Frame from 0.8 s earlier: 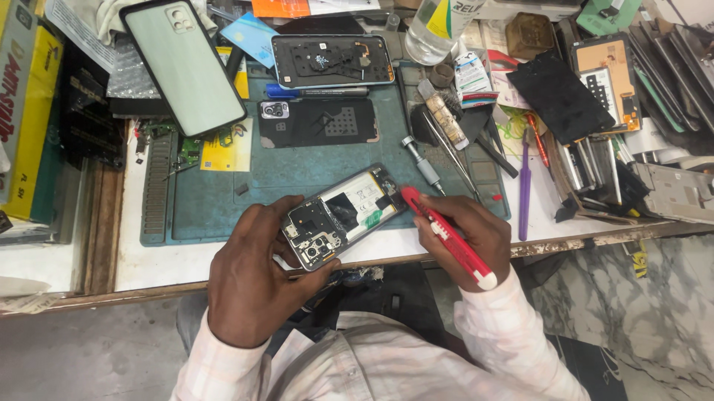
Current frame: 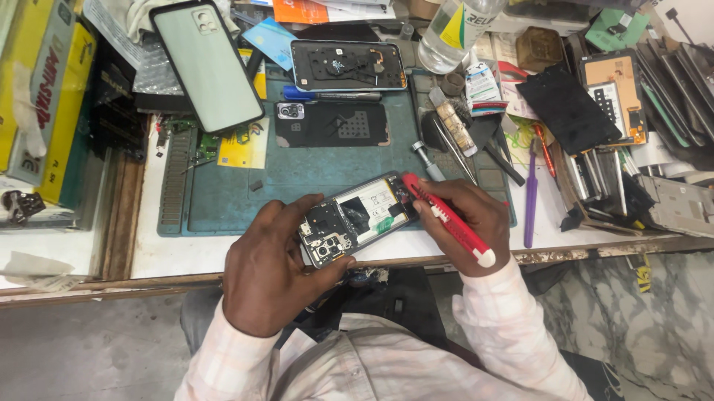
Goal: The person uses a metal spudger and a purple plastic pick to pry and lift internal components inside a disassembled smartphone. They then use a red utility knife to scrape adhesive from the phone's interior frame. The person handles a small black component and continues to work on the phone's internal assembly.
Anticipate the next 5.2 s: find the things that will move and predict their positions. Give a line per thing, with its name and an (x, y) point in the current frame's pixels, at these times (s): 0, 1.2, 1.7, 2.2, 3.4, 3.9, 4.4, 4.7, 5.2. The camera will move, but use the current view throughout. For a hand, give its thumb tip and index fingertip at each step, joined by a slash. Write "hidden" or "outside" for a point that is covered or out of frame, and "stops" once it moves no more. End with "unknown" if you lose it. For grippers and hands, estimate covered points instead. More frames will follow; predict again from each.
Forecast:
red utility knife: (448, 219) (453, 225) (443, 249) (467, 216) (488, 254) (485, 254) (485, 253) (484, 254) (538, 192)
right hand: (418, 209)/(425, 184) (421, 214)/(426, 189) (425, 237)/(418, 212) (429, 210)/(427, 185) (457, 237)/(457, 221) (456, 237)/(457, 221) (455, 235)/(456, 220) (453, 236)/(453, 222) (492, 197)/(518, 207)

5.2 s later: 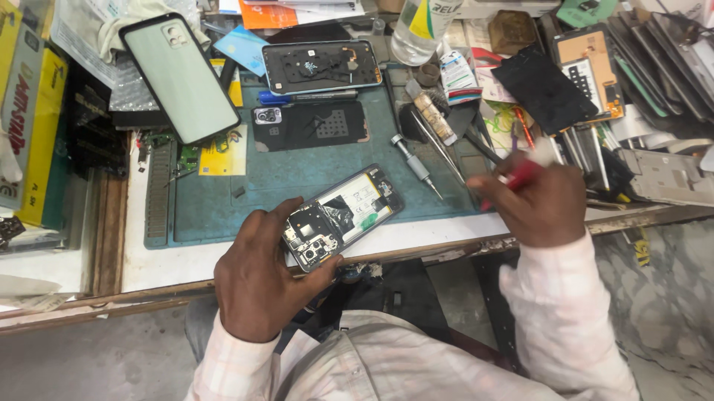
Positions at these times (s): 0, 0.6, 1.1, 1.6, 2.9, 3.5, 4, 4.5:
red utility knife: (518, 176) (460, 153) stops
purple plastic brush tool: (506, 175) (506, 175) (506, 175) (520, 164) (431, 213) (425, 215) (429, 224) (393, 259)
right hand: (473, 185)/(500, 192) (481, 147)/(493, 135) (486, 143)/(485, 133) (518, 186)/(525, 167) (460, 232)/(452, 209) (456, 236)/(448, 211) (455, 242)/(447, 219) (431, 271)/(411, 246)

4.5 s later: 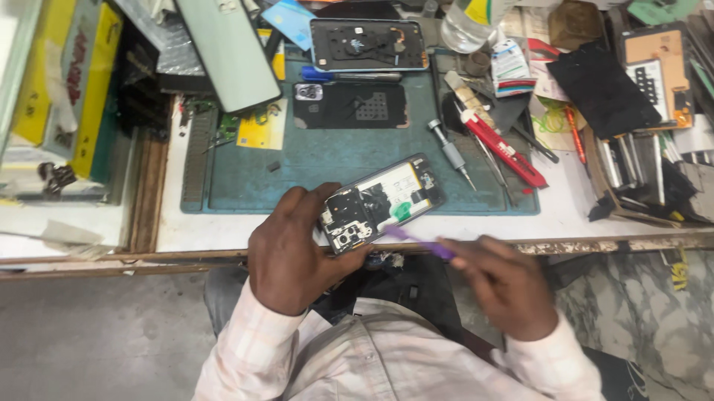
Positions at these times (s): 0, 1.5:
purple plastic brush tool: (430, 246) (406, 201)
right hand: (461, 264)/(444, 236) (441, 219)/(430, 193)

